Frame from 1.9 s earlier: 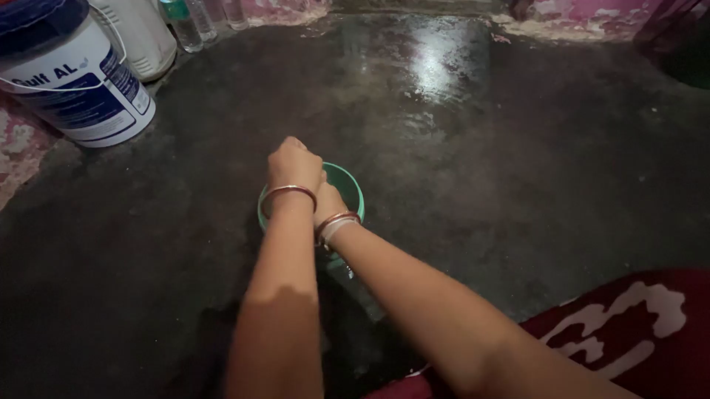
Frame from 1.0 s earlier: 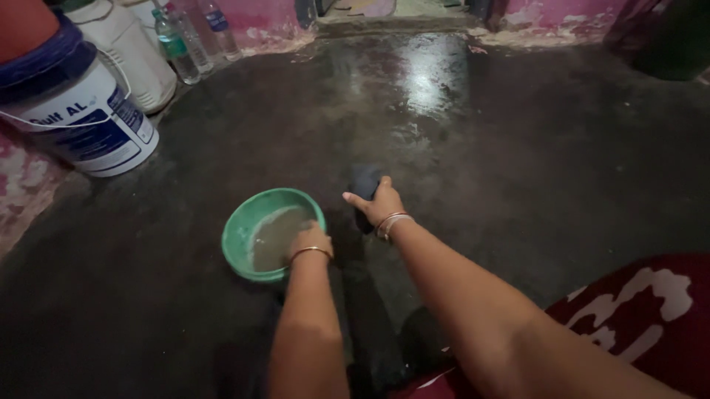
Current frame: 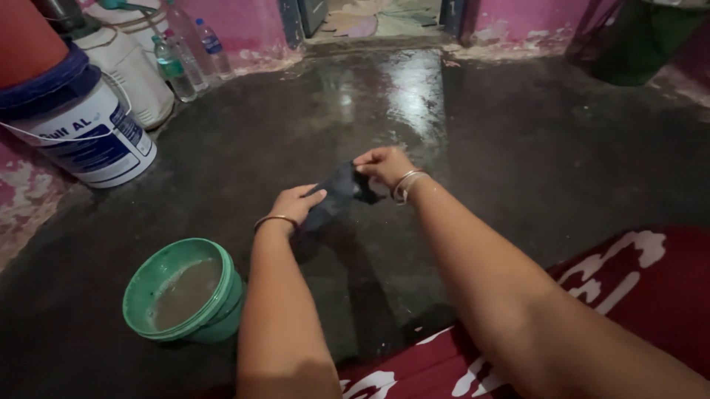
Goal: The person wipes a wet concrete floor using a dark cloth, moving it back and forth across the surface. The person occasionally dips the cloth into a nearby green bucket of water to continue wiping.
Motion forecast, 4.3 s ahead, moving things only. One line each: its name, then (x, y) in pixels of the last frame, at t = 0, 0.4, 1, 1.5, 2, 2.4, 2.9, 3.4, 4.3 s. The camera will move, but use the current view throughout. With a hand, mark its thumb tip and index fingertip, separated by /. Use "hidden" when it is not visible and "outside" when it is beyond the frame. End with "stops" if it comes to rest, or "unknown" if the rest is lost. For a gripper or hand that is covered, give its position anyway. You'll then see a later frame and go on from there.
dark cloth: (342, 193) (350, 189) (364, 173) (373, 223) (393, 224) (493, 245) (319, 201) (344, 233) (392, 244)
left hand: (325, 192)/(324, 186) (324, 174)/(322, 159) (309, 145)/(318, 128) (348, 202)/(339, 199) (420, 253)/(415, 231) (467, 244)/(465, 221) (327, 207)/(314, 200) (382, 232)/(362, 220) (399, 275)/(390, 244)
right hand: (360, 169)/(358, 164) (393, 136)/(384, 130) (424, 108)/(419, 105) (394, 174)/(397, 167) (412, 197)/(416, 193) (410, 185)/(412, 180) (402, 199)/(402, 194) (404, 218)/(403, 212) (389, 248)/(405, 230)

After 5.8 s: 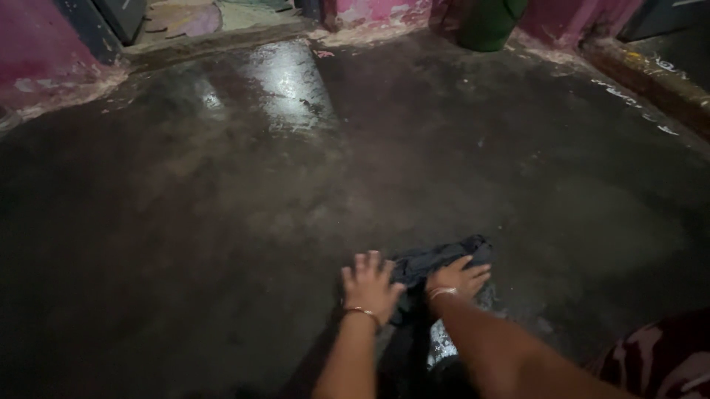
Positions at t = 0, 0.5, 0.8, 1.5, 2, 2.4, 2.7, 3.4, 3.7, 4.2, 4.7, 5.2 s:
dark cloth: (430, 269) (457, 252) (438, 220) (281, 325) (363, 269) (496, 243) (394, 222) (296, 281) (349, 256) (202, 247) outside (311, 272)
left hand: (401, 285)/(388, 260) (262, 309)/(229, 312) (260, 298)/(217, 312) (203, 317)/(192, 315) (267, 309)/(234, 313) (283, 307)/(236, 316) (281, 308)/(238, 320) (317, 306)/(293, 284) (390, 301)/(370, 264) (221, 256)/(200, 251) outside (354, 282)/(327, 264)
right hand: (442, 264)/(474, 254) (424, 238)/(468, 245) (392, 211)/(428, 204) (285, 390)/(263, 367) (377, 283)/(375, 257) (480, 252)/(509, 251) (356, 244)/(373, 224) (326, 251)/(330, 248) (357, 222)/(356, 218) (304, 271)/(304, 240) (329, 261)/(328, 242) (351, 249)/(356, 236)

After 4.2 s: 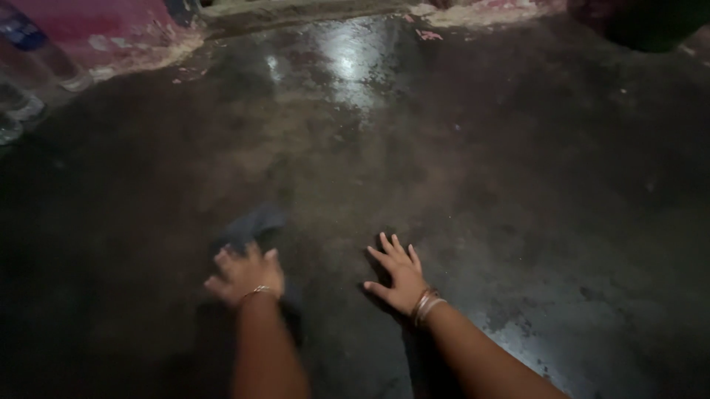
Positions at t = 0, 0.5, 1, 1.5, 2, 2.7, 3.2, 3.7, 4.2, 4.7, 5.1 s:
dark cloth: (251, 238) outside (374, 290) (472, 380) outside (459, 347) (439, 210) (144, 331) (153, 322) (315, 171) (517, 230)
left hand: (270, 252)/(248, 242) outside (427, 314)/(393, 283) outside/(465, 392) outside (514, 353)/(514, 326) (418, 235)/(418, 207) (171, 341)/(131, 360) (212, 278)/(171, 307) (367, 170)/(345, 154) (520, 289)/(543, 273)
right hand: (366, 287)/(368, 248) (397, 280)/(396, 254) (430, 271)/(433, 253) (419, 274)/(424, 253) (420, 291)/(421, 268) (432, 252)/(431, 231) (403, 244)/(399, 225) (399, 273)/(400, 237) (400, 315)/(401, 231) (404, 309)/(391, 251) (365, 275)/(368, 247)

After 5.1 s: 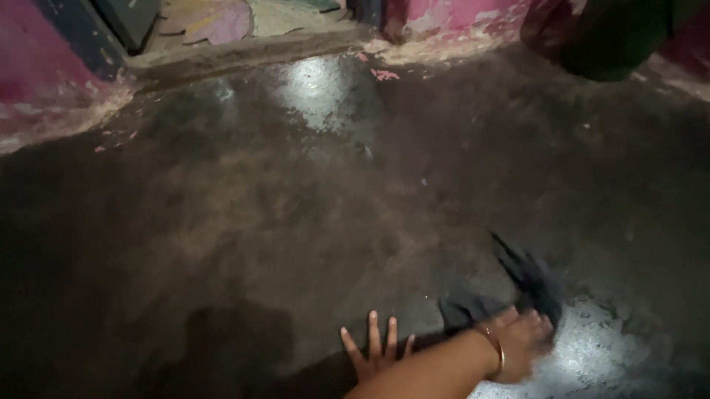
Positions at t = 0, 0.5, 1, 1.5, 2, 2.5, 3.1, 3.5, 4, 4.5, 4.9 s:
dark cloth: (516, 294) (443, 203) (87, 320) (153, 375) (351, 375) (374, 352) (447, 301) outside (585, 312) (324, 386) (566, 288)
left hand: (527, 373)/(551, 348) (425, 218)/(429, 190) (110, 347)/(65, 362) (241, 349)/(199, 348) outside outside/(310, 393) (421, 355)/(353, 337) (431, 363)/(355, 338) (368, 383)/(331, 356) (285, 381)/(253, 372) (302, 377)/(262, 370)
right hand: (341, 363)/(343, 329) (330, 376)/(334, 332) outside/(339, 324) outside/(343, 329) outside outside/(390, 387) (465, 309)/(465, 274) outside (503, 325)/(521, 289) outside (555, 319)/(569, 291)

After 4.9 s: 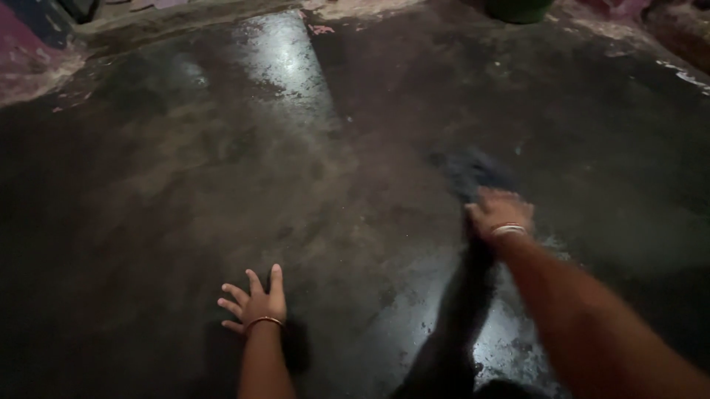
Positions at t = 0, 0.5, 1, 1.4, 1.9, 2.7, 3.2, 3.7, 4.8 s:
dark cloth: (479, 183) (573, 263) (327, 319) (289, 333) (521, 257) (504, 251) (300, 318) (344, 293) (413, 329)
left hand: (277, 267)/(247, 272) (298, 280)/(273, 271) (245, 347)/(232, 337) (254, 357)/(226, 357) (378, 301)/(342, 282) (374, 302)/(349, 281) (258, 333)/(238, 328) (298, 323)/(280, 307) (416, 398)/(410, 367)
right hand: (470, 206)/(484, 187) (509, 269)/(538, 256) outside/(279, 362) (303, 392)/(289, 366) (512, 274)/(528, 257) (442, 255)/(454, 231) outside/(291, 393) (359, 304)/(353, 274) (400, 347)/(402, 310)

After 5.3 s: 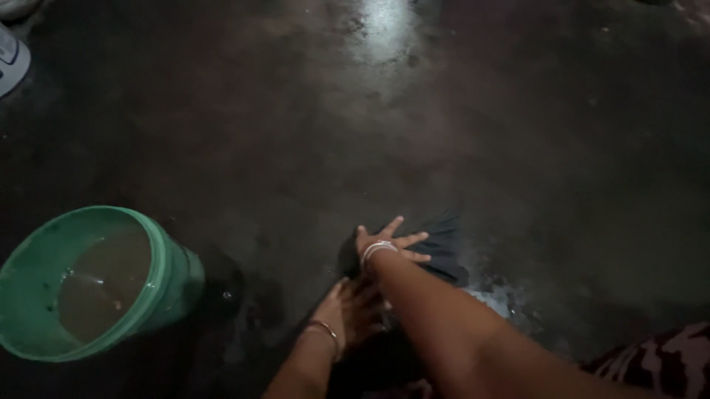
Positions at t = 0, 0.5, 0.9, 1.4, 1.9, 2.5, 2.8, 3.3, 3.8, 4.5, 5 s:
dark cloth: (422, 253) (282, 216) (308, 170) (551, 196) (490, 133) (291, 147) (387, 131) (557, 168) (423, 120) (343, 188) (566, 210)
left hand: (379, 329)/(389, 305) (267, 239)/(253, 219) (315, 187)/(301, 170) (314, 188)/(300, 171) (325, 192)/(292, 177) (317, 205)/(299, 185) (346, 197)/(299, 178) (351, 192)/(304, 173) (342, 195)/(300, 177) (300, 200)/(270, 196) (361, 217)/(320, 198)
right hand: (360, 226)/(411, 221) (282, 242)/(272, 214) (331, 183)/(327, 155) (516, 200)/(540, 197) (442, 133)/(474, 125) (306, 187)/(292, 177) (429, 156)/(434, 141) (574, 176)/(618, 199) (385, 123)/(408, 111) (370, 206)/(352, 192) (583, 220)/(597, 228)

